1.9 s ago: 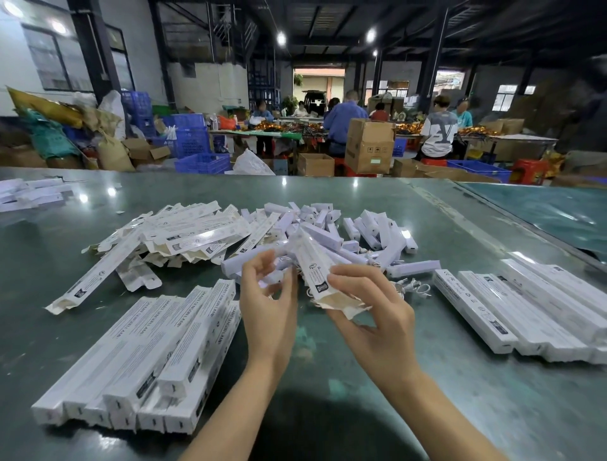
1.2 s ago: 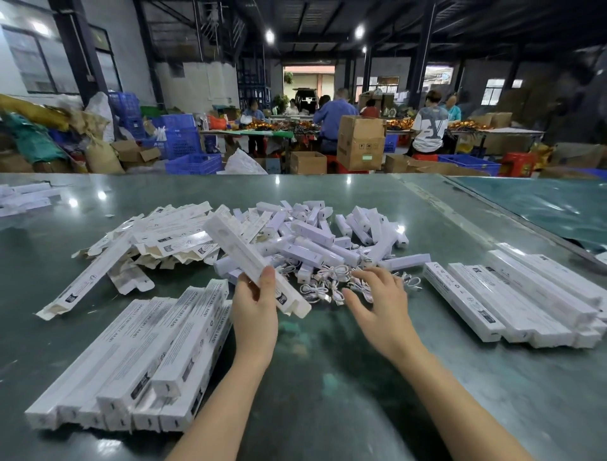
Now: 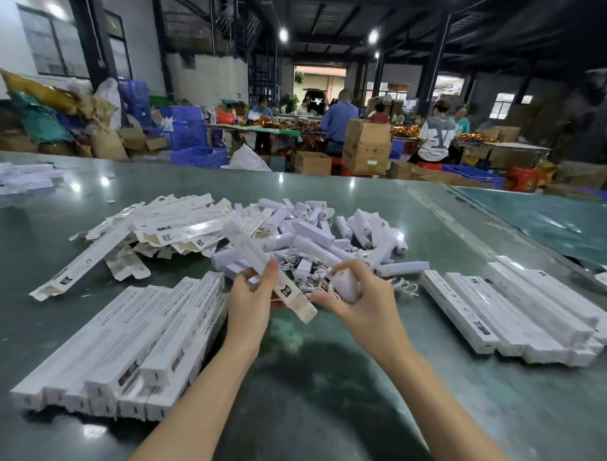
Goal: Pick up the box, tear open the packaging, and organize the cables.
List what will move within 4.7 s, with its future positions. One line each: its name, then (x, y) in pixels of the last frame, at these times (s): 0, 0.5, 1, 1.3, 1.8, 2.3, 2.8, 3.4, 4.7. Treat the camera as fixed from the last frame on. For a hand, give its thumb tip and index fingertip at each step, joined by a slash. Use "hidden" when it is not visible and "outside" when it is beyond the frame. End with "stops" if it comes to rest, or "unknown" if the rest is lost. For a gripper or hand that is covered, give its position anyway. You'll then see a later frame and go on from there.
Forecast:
long white product box: (267, 267) (281, 270) (262, 265) (258, 268) (275, 269) stops
white light bar: (345, 283) (341, 293) (354, 278) (360, 299) (353, 281) hidden hidden hidden hidden
coiled white cable: hidden hidden hidden hidden hidden hidden hidden (366, 296) (314, 291)
left hand: (274, 260)/(270, 264) (289, 265)/(287, 268) (282, 263)/(285, 262) (276, 263)/(271, 254) (293, 271)/(294, 258) (281, 263)/(285, 253) (293, 268)/(301, 264) (284, 268)/(289, 267) (279, 261)/(295, 263)
right hand: (308, 295)/(331, 279) (305, 302)/(329, 292) (309, 281)/(340, 254) (364, 254)/(356, 273) (387, 264)/(387, 267) (362, 259)/(348, 261) (326, 275)/(309, 298) (361, 295)/(366, 282) (326, 286)/(333, 292)

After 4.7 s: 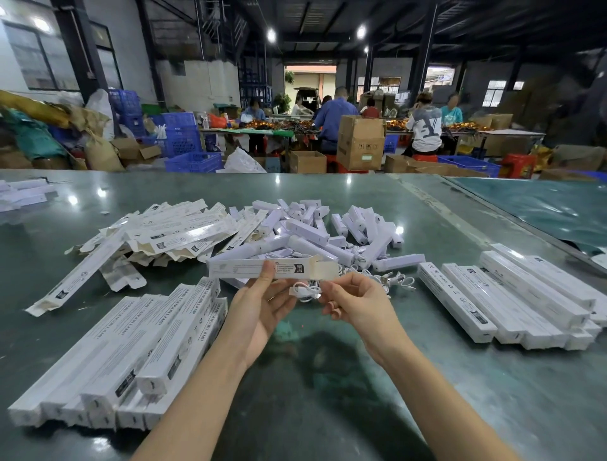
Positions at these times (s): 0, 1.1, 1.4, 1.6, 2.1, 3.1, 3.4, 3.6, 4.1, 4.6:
long white product box: (267, 269) (246, 253) (248, 266) (238, 266) (269, 269) (270, 271) stops
coiled white cable: (309, 291) (311, 319) (335, 289) (341, 277) (332, 279) hidden hidden hidden hidden hidden
left hand: (273, 263)/(289, 264) (237, 248)/(261, 254) (258, 262)/(267, 259) (254, 261)/(260, 259) (282, 269)/(289, 263) (287, 275)/(294, 265) (281, 272)/(292, 269) (282, 271)/(295, 270) stops
right hand: (321, 284)/(328, 290) (323, 314)/(321, 315) (340, 297)/(344, 304) (346, 284)/(349, 287) (326, 282)/(327, 287) (328, 279)/(322, 279) (332, 291)/(321, 286) (330, 285)/(327, 277) (331, 282)/(331, 266) (327, 282)/(330, 282)

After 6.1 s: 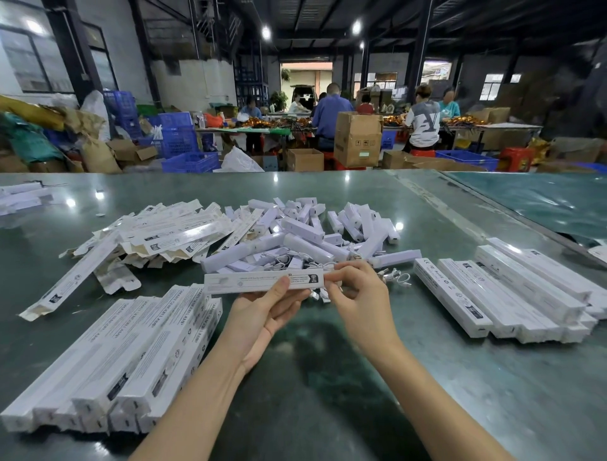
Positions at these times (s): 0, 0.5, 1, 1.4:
long white product box: (265, 281) (266, 277) (269, 275) (275, 275)
left hand: (287, 280)/(293, 272) (287, 275)/(294, 267) (288, 273)/(296, 265) (291, 277)/(302, 264)
right hand: (327, 282)/(321, 280) (326, 277)/(323, 266) (330, 271)/(321, 260) (333, 280)/(323, 264)

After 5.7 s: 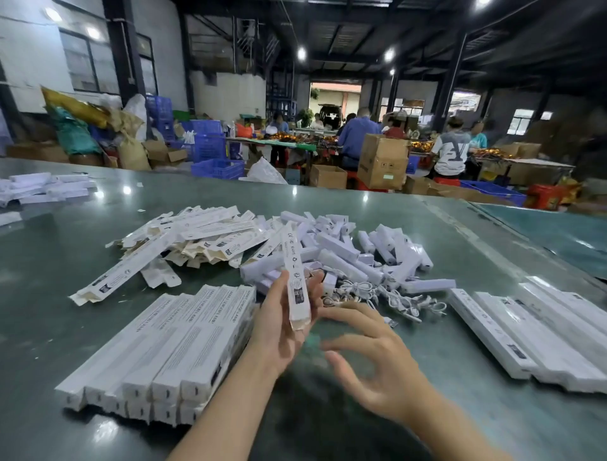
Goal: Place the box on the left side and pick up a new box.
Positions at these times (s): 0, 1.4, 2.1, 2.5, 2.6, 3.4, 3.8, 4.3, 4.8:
long white product box: (295, 276) (326, 283) (318, 278) (323, 274) (324, 274) (353, 281) (367, 280) (289, 262) (261, 252)
left hand: (293, 268)/(314, 269) (337, 288)/(345, 292) (335, 287)/(344, 286) (339, 288)/(344, 286) (340, 289)/(346, 285) (318, 290)/(323, 256) (325, 280)/(325, 278) (307, 273)/(314, 287) (274, 270)/(278, 268)
right hand: (325, 346)/(317, 342) (362, 317)/(372, 305) (361, 311)/(366, 299) (359, 316)/(354, 311) (360, 318)/(358, 313) (357, 314)/(380, 259) (368, 302)/(380, 280) (348, 310)/(355, 285) (290, 277)/(296, 271)

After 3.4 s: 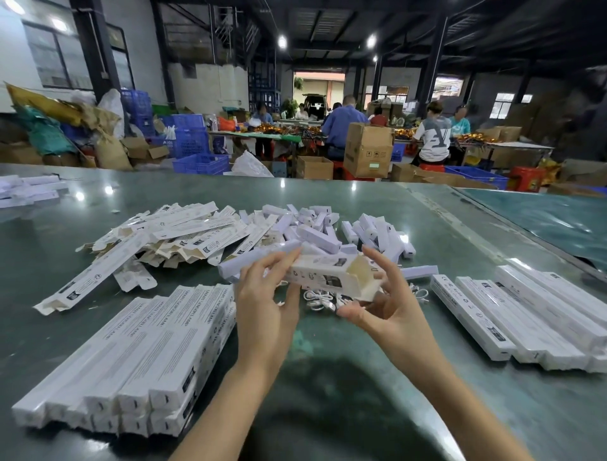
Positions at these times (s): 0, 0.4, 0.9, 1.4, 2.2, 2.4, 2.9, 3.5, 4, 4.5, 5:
long white product box: (330, 274) (343, 272) (265, 257) (234, 249) (263, 255) (281, 260) (300, 266) (290, 260) (294, 268) (260, 265) (269, 269)
white light bar: hidden hidden hidden hidden (366, 299) (351, 292) (368, 284) (359, 285) (357, 284) (359, 277) (363, 284)
left hand: (296, 284)/(299, 249) (303, 274)/(303, 272) (284, 268)/(293, 281) (247, 267)/(254, 265) (281, 262)/(285, 269) (295, 266)/(301, 276) (307, 273)/(316, 282) (317, 283)/(321, 277) (311, 278)/(320, 275) (289, 272)/(293, 270) (308, 280)/(307, 268)
right hand: (334, 308)/(357, 250) (344, 295)/(356, 271) (327, 303)/(333, 277) (270, 272)/(277, 266) (354, 269)/(361, 276) (310, 299)/(338, 285) (327, 296)/(350, 282) (321, 307)/(351, 272) (320, 305)/(354, 270) (371, 259)/(373, 264) (380, 259)/(389, 285)

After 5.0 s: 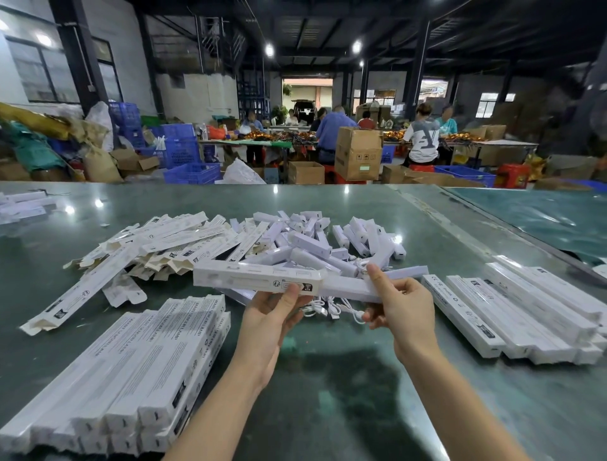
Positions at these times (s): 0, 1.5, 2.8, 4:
long white product box: (258, 278) (253, 277) (265, 268) (254, 277)
coiled white cable: hidden (359, 314) (317, 302) (326, 283)
left hand: (298, 287)/(296, 275) (277, 276)/(286, 280) (258, 268)/(276, 274) (266, 273)/(275, 282)
right hand: (369, 263)/(379, 289) (358, 313)/(365, 305) (319, 282)/(315, 295) (331, 277)/(337, 285)

